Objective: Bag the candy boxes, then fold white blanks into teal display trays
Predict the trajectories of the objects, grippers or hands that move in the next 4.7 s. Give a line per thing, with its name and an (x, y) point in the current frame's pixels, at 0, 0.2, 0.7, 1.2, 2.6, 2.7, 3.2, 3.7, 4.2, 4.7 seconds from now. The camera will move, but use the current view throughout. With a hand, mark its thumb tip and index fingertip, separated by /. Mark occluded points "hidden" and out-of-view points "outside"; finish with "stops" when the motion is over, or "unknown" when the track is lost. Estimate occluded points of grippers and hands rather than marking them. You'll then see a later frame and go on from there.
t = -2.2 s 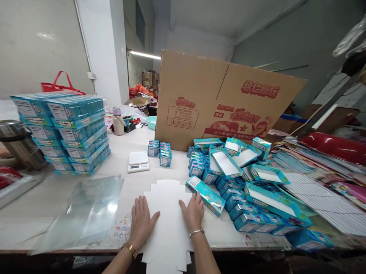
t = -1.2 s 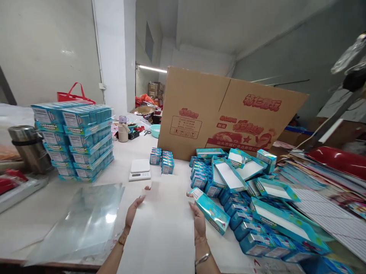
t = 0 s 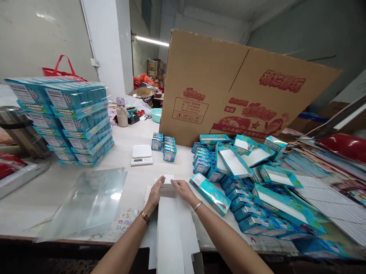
white and teal tray blank: (170, 232) (167, 233) (166, 235) (165, 232) (155, 221) (155, 222) (170, 196) (168, 225) (168, 223) (167, 230)
left hand: (162, 179)/(164, 175) (164, 178)/(166, 175) (162, 177)/(159, 173) (165, 178)/(165, 174) (148, 208)/(152, 210) (148, 209)/(153, 211) (153, 186)/(139, 173) (160, 206)/(163, 184) (165, 198)/(156, 180) (165, 198)/(162, 184)
right hand: (172, 181)/(171, 188) (170, 190)/(169, 191) (173, 190)/(169, 188) (168, 192)/(166, 188) (173, 205)/(174, 203) (172, 204)/(173, 204) (184, 209)/(182, 196) (175, 185)/(170, 184) (173, 183)/(169, 186) (165, 196)/(165, 190)

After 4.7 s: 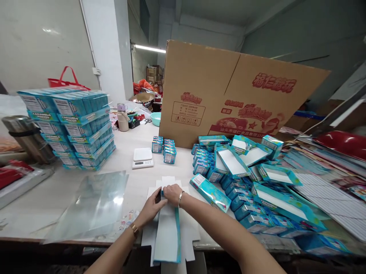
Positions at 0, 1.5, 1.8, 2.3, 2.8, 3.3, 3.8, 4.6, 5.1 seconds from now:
white and teal tray blank: (168, 230) (168, 214) (166, 217) (170, 205) (236, 150) stops
white and teal tray blank: (188, 228) (188, 228) (188, 228) (188, 228) (188, 228) (188, 228) (157, 226) (165, 226) (170, 229)
left hand: (166, 199)/(163, 186) (170, 208)/(170, 200) (152, 207)/(155, 207) (151, 190)/(148, 178) (159, 210)/(147, 194) (154, 205)/(147, 193) (144, 188)/(152, 174) (162, 185)/(160, 179) (163, 186)/(165, 182)
right hand: (166, 197)/(165, 192) (176, 205)/(177, 201) (177, 204)/(177, 202) (186, 196)/(186, 195) (192, 195)/(197, 191) (186, 197)/(187, 193) (190, 199)/(183, 189) (180, 184)/(177, 182) (168, 193)/(167, 192)

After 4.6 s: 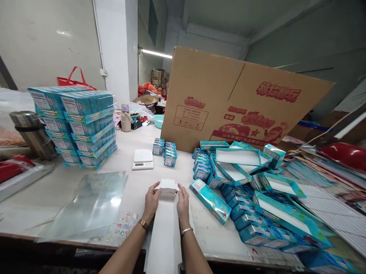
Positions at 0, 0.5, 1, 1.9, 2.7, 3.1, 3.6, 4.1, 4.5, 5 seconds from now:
white and teal tray blank: (165, 231) (168, 237) (151, 233) (157, 223) (165, 229) (171, 233) (169, 236) (162, 234) (164, 227) (166, 225)
left hand: (162, 188)/(161, 182) (162, 189)/(165, 185) (159, 212)/(162, 206) (149, 212)/(151, 214) (144, 194)/(136, 180) (164, 204)/(166, 194) (165, 201)/(165, 191) (167, 205)/(163, 191) (155, 216)/(166, 203) (159, 214)/(171, 201)
right hand: (180, 188)/(177, 186) (167, 196)/(167, 195) (177, 206)/(180, 207) (172, 208)/(170, 208) unknown

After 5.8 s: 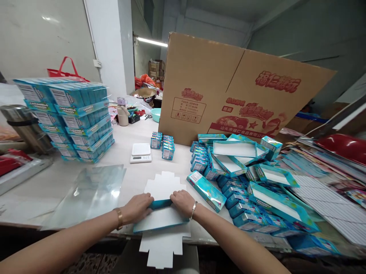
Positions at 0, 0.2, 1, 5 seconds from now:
white and teal tray blank: (161, 215) (161, 216) (159, 193) (163, 189)
row of teal candy boxes: (168, 148) (168, 148) (168, 148) (162, 175)
teal candy box: (156, 142) (156, 142) (156, 142) (169, 141)
left hand: (150, 208)/(151, 206) (146, 205)/(152, 207) (151, 188)/(147, 183) (159, 198)/(153, 180)
right hand: (173, 204)/(172, 201) (173, 200)/(172, 201) (171, 192)/(173, 187) (171, 146)/(173, 139)

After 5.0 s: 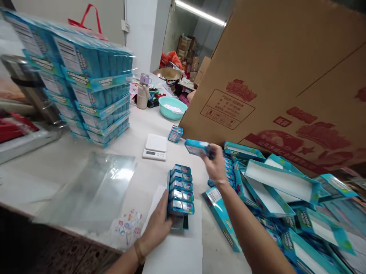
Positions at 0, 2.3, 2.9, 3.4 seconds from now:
white and teal tray blank: (178, 207) (134, 208) (8, 198) (53, 179)
row of teal candy boxes: (181, 190) (138, 189) (17, 178) (51, 165)
teal candy box: (198, 148) (122, 230) outside hidden
left hand: (172, 217)/(168, 190) (113, 233)/(122, 196) outside (166, 246)/(172, 213)

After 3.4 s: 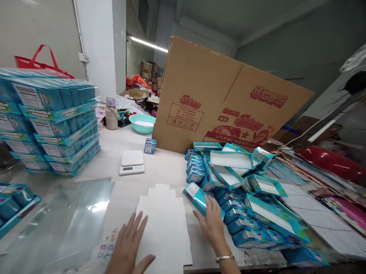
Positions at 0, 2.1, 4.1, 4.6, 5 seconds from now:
teal display tray: (200, 199) (154, 229) (154, 229) (154, 229) (162, 233)
row of teal candy boxes: (196, 170) (194, 175) (171, 203) (174, 206) (172, 206)
left hand: (152, 249)/(153, 215) (191, 151)/(194, 157) (159, 186)/(167, 182) (158, 191)/(165, 186) (175, 237)/(162, 198)
right hand: (196, 210)/(202, 197) (189, 191)/(203, 179) (182, 193)/(181, 184) (188, 190)/(186, 182) (173, 185)/(170, 183)

